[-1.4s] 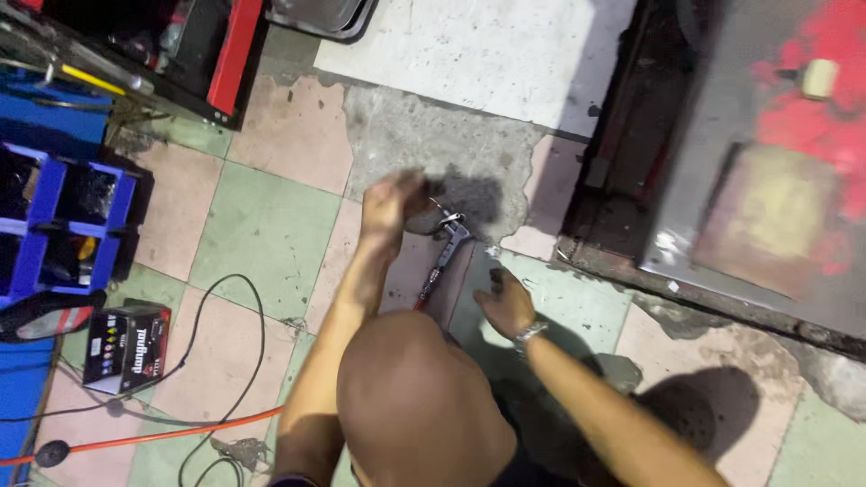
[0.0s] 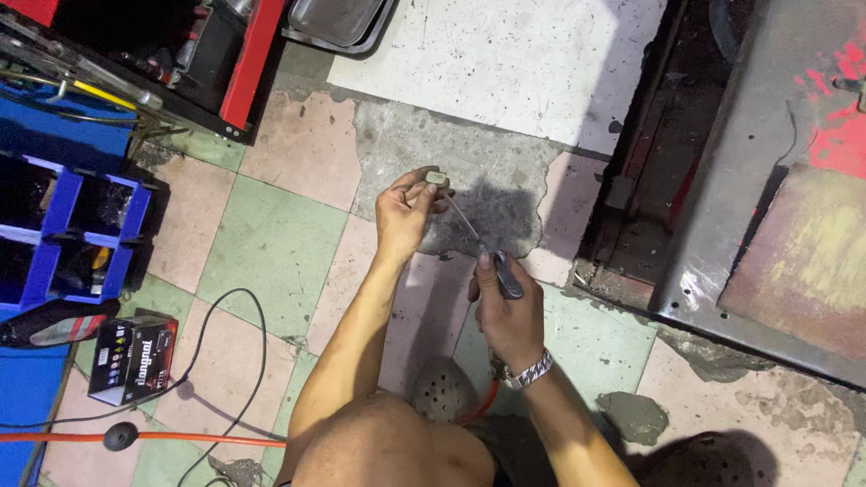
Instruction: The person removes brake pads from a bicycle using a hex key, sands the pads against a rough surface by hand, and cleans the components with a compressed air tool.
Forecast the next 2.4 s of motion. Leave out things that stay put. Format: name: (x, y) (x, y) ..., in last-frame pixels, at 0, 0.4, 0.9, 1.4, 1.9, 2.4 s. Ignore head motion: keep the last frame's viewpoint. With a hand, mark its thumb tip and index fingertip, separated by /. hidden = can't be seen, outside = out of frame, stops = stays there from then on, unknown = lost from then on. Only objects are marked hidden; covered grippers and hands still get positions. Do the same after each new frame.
compressed air blow gun with red hose: (499, 269) (500, 278) (539, 280) (555, 292) (564, 293) (580, 296)
grey-green brake pad: (436, 179) (440, 182) (486, 150) (810, 266) stops
beige brake pad: outside outside outside outside outside (565, 73)
left hand: (432, 187)/(436, 170) (437, 191)/(440, 173) (485, 166)/(488, 148) (809, 248)/(822, 201) (842, 128)/outside (565, 88)/(570, 65)
right hand: (485, 257)/(477, 281) (484, 264)/(474, 282) (533, 269)/(509, 277) (548, 279)/(525, 281) (561, 281)/(531, 283) (578, 283)/(545, 277)

